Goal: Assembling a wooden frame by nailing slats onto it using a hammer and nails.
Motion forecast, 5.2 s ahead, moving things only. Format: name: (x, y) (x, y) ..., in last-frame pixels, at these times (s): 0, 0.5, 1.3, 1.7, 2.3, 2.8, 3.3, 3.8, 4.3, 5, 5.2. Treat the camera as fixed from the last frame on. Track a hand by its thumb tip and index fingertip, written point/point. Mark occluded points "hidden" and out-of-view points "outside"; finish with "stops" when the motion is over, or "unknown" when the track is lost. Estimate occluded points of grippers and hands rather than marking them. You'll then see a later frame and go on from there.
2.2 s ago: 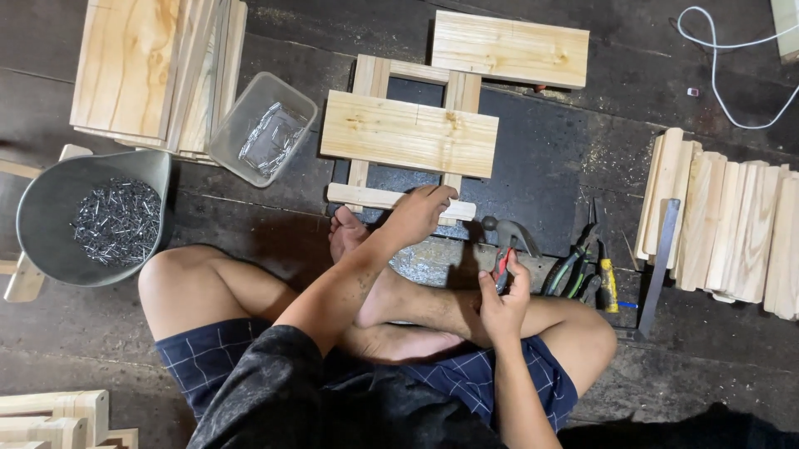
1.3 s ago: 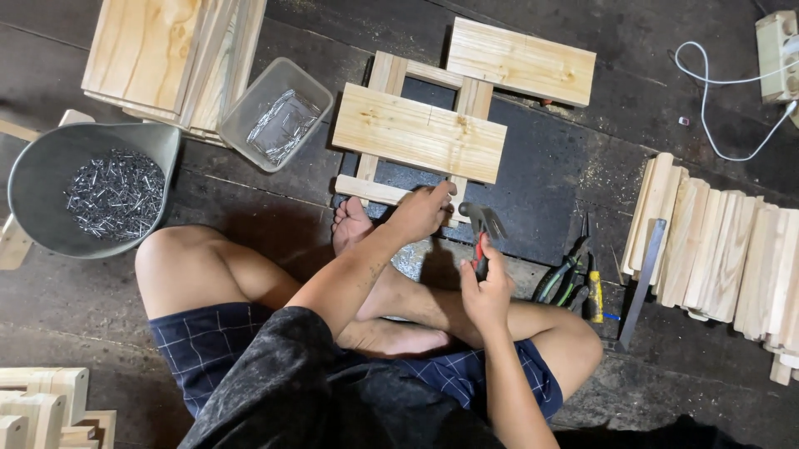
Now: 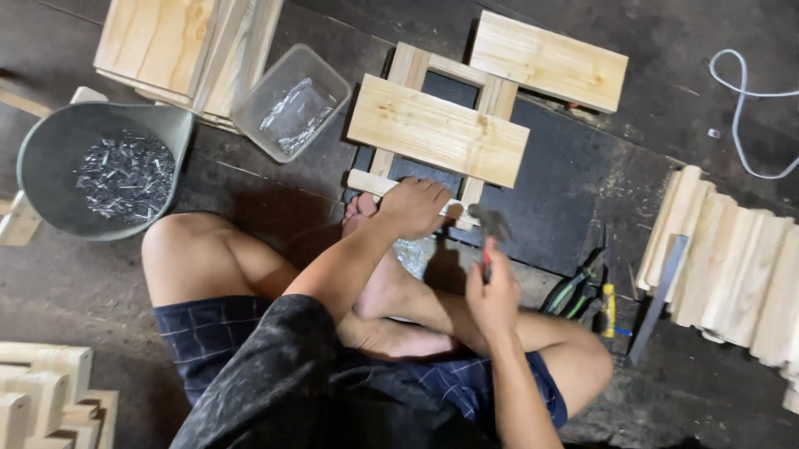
claw hammer with red and black handle: (488, 242) (481, 241) (487, 240) (504, 253) (542, 248) (532, 254) (546, 261) stops
wooden frame with slats: (436, 136) (436, 136) (436, 136) (436, 136) (484, 115) (424, 161) (445, 152) (459, 158) (493, 140) (469, 169) (472, 164)
small wooden block: hidden hidden hidden hidden hidden (412, 172) (441, 173) (431, 152) (433, 163) (437, 180) (442, 169)
left hand: (448, 212)/(448, 189) (445, 208)/(448, 187) (451, 213)/(449, 188) (452, 217)/(449, 183) (487, 186)/(493, 157) (382, 157)/(380, 160) (464, 239)/(439, 200) (439, 114)/(434, 84) (455, 123)/(454, 90) (454, 130)/(446, 92) (452, 126)/(443, 91)
right hand: (478, 261)/(489, 250) (475, 263)/(480, 249) (475, 266)/(486, 248) (490, 265)/(517, 245) (527, 253)/(563, 249) (514, 255)/(549, 251) (474, 215)/(507, 192) (434, 181)/(430, 147) (446, 190)/(455, 165) (439, 194)/(446, 174) (436, 191)/(429, 184)

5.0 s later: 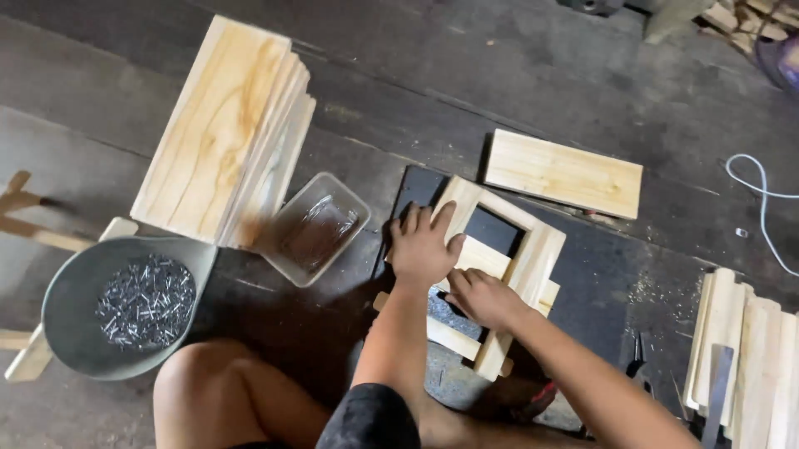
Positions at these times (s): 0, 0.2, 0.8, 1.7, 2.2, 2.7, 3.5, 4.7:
wide wooden board: (564, 173) (564, 173) (564, 173) (529, 243) (483, 267) (477, 263) (479, 267) (484, 266)
small wooden block: (447, 286) (451, 287) (603, 284) stops
left hand: (461, 237)/(451, 203) (458, 233)/(448, 201) (458, 248)/(448, 209) (441, 246)/(413, 209) (403, 282)/(410, 227) (400, 278)/(404, 231) (401, 279)/(408, 234) (419, 289)/(420, 246)
right hand: (450, 297)/(456, 276) (448, 304)/(440, 294) (566, 241)/(586, 190) (505, 282)/(504, 210) (513, 303)/(524, 253) (526, 307)/(534, 272) (524, 315)/(534, 302) (530, 312)/(539, 298)

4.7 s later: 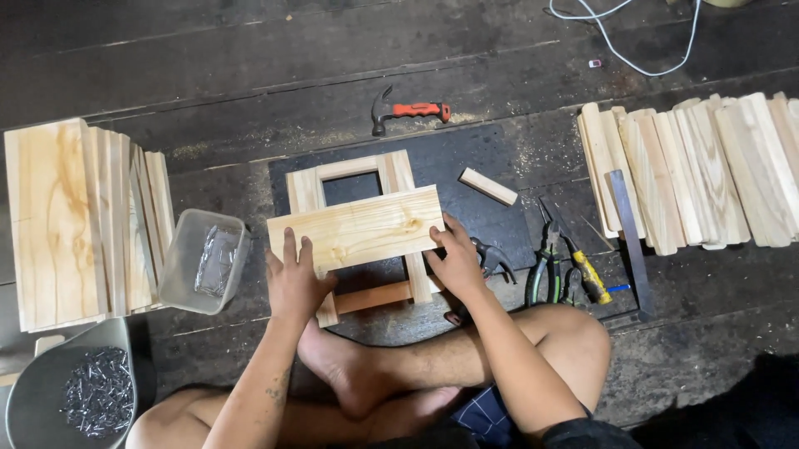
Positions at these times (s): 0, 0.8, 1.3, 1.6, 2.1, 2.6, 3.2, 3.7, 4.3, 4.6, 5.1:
claw hammer with red and black handle: (488, 267) (488, 267) (488, 267) (488, 267) (488, 267) (444, 266) (472, 256) (477, 259) stops
left hand: (327, 274)/(304, 238) (329, 273)/(305, 238) (329, 273)/(306, 239) (329, 272)/(306, 238) (331, 270)/(308, 236) (232, 281)/(199, 263) (111, 378)/(114, 370) (99, 381)/(103, 375) (101, 336)/(98, 326) (102, 355)/(92, 338) (216, 262)/(221, 259)
right hand: (426, 247)/(430, 231) (424, 246)/(428, 230) (424, 244)/(429, 233) (414, 259)/(419, 231) (399, 256)/(401, 239) (442, 260)/(448, 244) (464, 271)/(476, 249) (467, 269)/(491, 253) (471, 257)/(488, 258) stops

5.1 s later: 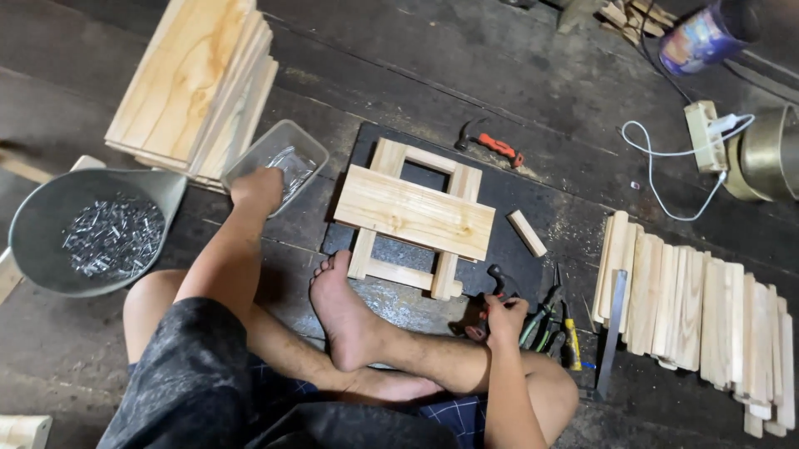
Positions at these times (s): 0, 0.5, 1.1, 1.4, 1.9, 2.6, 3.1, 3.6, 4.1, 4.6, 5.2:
claw hammer with red and black handle: (496, 296) (493, 298) (494, 302) (495, 310) (492, 311) (504, 316) (508, 299) (492, 284) (500, 292) (498, 289) (489, 284)
steel nail: hidden hidden (451, 228) (472, 234) (459, 247) (465, 250) (465, 252) (468, 251) hidden hidden hidden
left hand: (271, 190)/(273, 190) (274, 184)/(276, 180) (451, 234)/(455, 227) (472, 240)/(481, 234) (468, 250)/(473, 248) (468, 251)/(471, 250) (470, 257)/(473, 247) (463, 256)/(472, 245) (444, 262)/(467, 232) (440, 267)/(457, 237) (442, 266)/(458, 237)
right hand: (491, 295)/(507, 299) (491, 296)/(505, 301) (492, 300)/(501, 306) (494, 302)/(502, 309) (491, 303)/(501, 309) (506, 305)/(509, 301) (496, 307)/(527, 283) (484, 295)/(498, 287) (491, 304)/(507, 296) (488, 301)/(505, 291) (482, 292)/(496, 282)

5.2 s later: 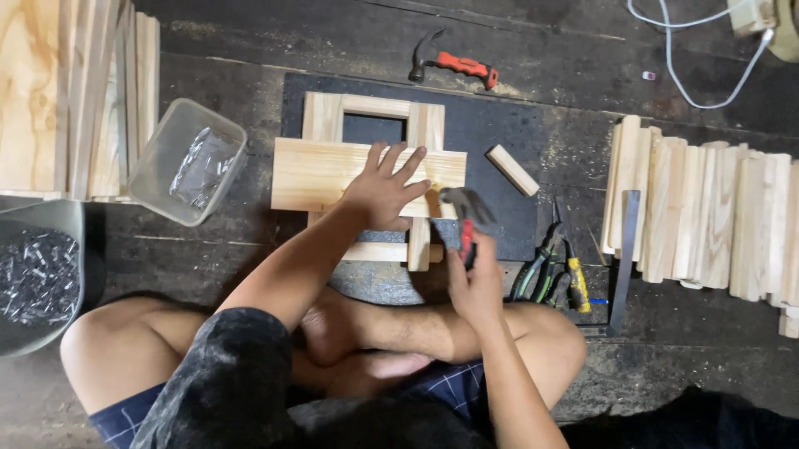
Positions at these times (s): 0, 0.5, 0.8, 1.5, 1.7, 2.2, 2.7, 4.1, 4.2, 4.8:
claw hammer with red and black handle: (467, 224) (462, 220) (472, 218) (462, 216) (456, 218) (485, 204) (477, 175) (478, 177) (478, 178) (387, 138)
left hand: (409, 216)/(423, 178) (409, 215)/(426, 179) (411, 214)/(429, 177) (411, 216)/(427, 179) (411, 217)/(428, 178) (393, 218)/(409, 179) (302, 208)/(305, 168) (317, 196)/(313, 170) (317, 196)/(312, 170) (311, 195)/(307, 173)
right hand: (451, 248)/(467, 233) (450, 248)/(464, 233) (458, 246)/(474, 234) (451, 249)/(462, 241) (449, 250)/(459, 242) (467, 223)/(479, 216) (462, 191)/(473, 179) (463, 198)/(478, 189) (463, 197)/(477, 189) (358, 174)/(387, 144)

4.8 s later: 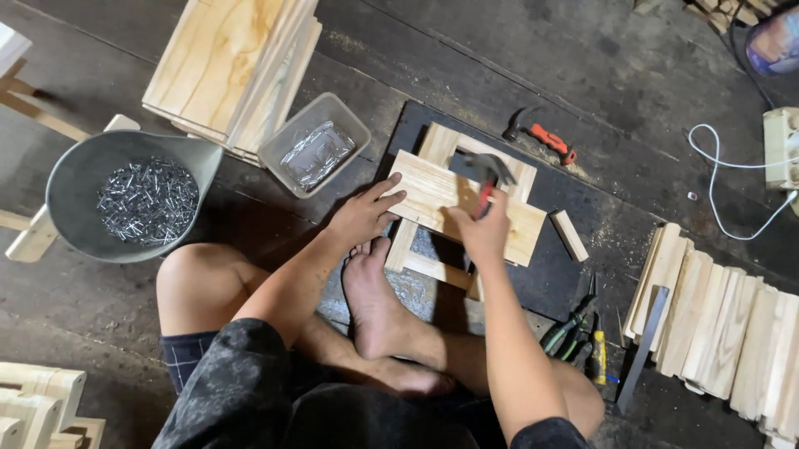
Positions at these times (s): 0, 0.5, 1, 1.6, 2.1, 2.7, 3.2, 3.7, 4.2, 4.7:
claw hammer with red and black handle: (486, 191) (459, 181) (460, 181) (455, 182) (460, 182) (460, 181) (459, 182) (459, 182) (455, 195) (435, 215)
left hand: (398, 216)/(403, 197) (351, 170)/(358, 157) (309, 164)/(308, 156) (410, 195)/(414, 192) (412, 198)/(410, 200) (405, 191)/(417, 193) (411, 197)/(415, 187) (410, 198)/(408, 194) (408, 200)/(403, 194) (403, 203)/(399, 198)
right hand: (450, 211)/(482, 195) (426, 216)/(458, 198) (430, 215)/(460, 197) (424, 216)/(454, 197) (428, 215)/(459, 196) (428, 217)/(459, 198) (429, 216)/(458, 198) (429, 215)/(457, 198) (435, 215)/(457, 196) (423, 239)/(434, 205)

